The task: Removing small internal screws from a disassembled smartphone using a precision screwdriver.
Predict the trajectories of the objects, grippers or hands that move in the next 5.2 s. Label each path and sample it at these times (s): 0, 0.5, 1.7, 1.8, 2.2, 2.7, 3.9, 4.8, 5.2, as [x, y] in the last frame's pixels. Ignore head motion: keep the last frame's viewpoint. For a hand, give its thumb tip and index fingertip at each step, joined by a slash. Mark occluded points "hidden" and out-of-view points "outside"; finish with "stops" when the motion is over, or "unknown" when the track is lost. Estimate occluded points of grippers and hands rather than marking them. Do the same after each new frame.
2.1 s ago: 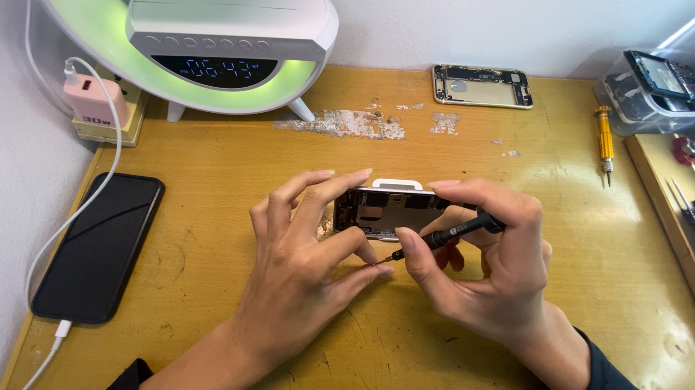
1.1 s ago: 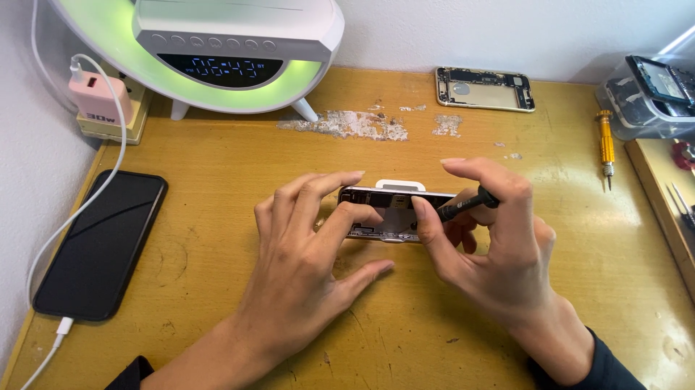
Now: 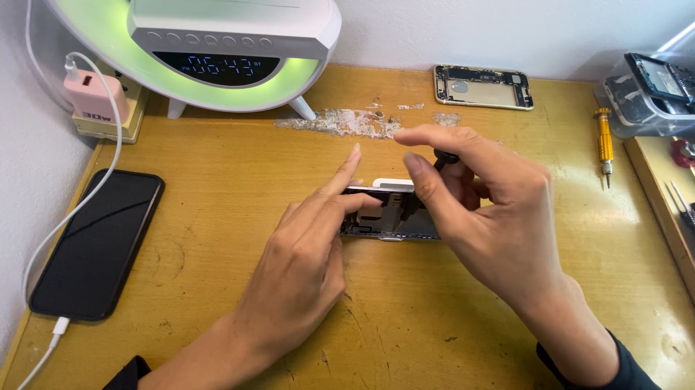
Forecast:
black precision screwdriver: [437, 169] [420, 192] [536, 139] [536, 139] [548, 137] [513, 181] [475, 204] [456, 205] [446, 207]
left hand: [325, 250]/[376, 207] [330, 235]/[371, 198] [336, 228]/[366, 188] [335, 227]/[368, 187] [351, 230]/[367, 187] [395, 251]/[381, 218] [388, 248]/[385, 244] [365, 248]/[355, 202] [361, 236]/[351, 186]
right hand: [408, 162]/[398, 141] [429, 158]/[399, 127] [516, 122]/[560, 100] [517, 122]/[560, 101] [531, 114]/[583, 95] [490, 157]/[549, 120] [444, 189]/[498, 154] [421, 198]/[466, 162] [411, 204]/[450, 167]

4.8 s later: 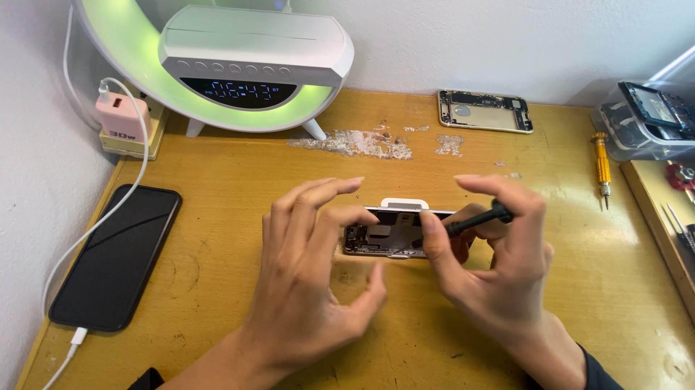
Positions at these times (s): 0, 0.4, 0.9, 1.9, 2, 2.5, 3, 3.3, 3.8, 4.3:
black precision screwdriver: [462, 225] [452, 227] [452, 227] [412, 187] [411, 188] [402, 204] [413, 206] [414, 208] [406, 198] [539, 164]
left hand: [376, 265]/[368, 221] [371, 252]/[363, 206] [369, 252]/[364, 204] [358, 243]/[372, 202] [357, 243]/[373, 203] [359, 243]/[372, 197] [359, 243]/[373, 200] [360, 244]/[372, 198] [359, 244]/[374, 203] [365, 248]/[374, 201]
right hand: [428, 218]/[471, 185] [419, 223]/[456, 189] [418, 222]/[455, 189] [392, 176]/[375, 158] [385, 178]/[374, 150] [394, 191]/[394, 152] [397, 193]/[410, 158] [397, 191]/[405, 157] [391, 197]/[389, 155] [490, 158]/[589, 106]

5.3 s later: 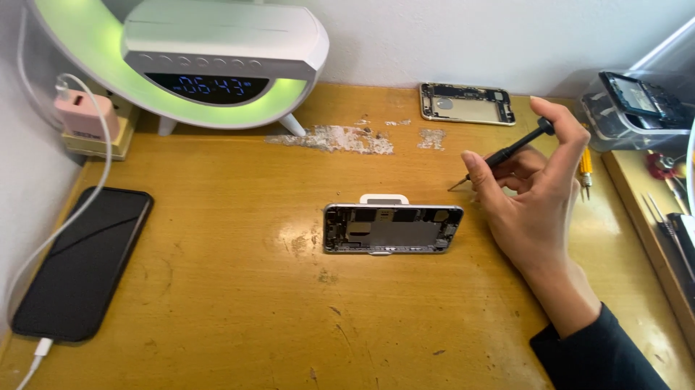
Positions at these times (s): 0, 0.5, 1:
black precision screwdriver: [504, 155] [537, 151] [518, 185]
right hand: [469, 154]/[534, 111] [498, 139]/[588, 104] [469, 175]/[585, 142]

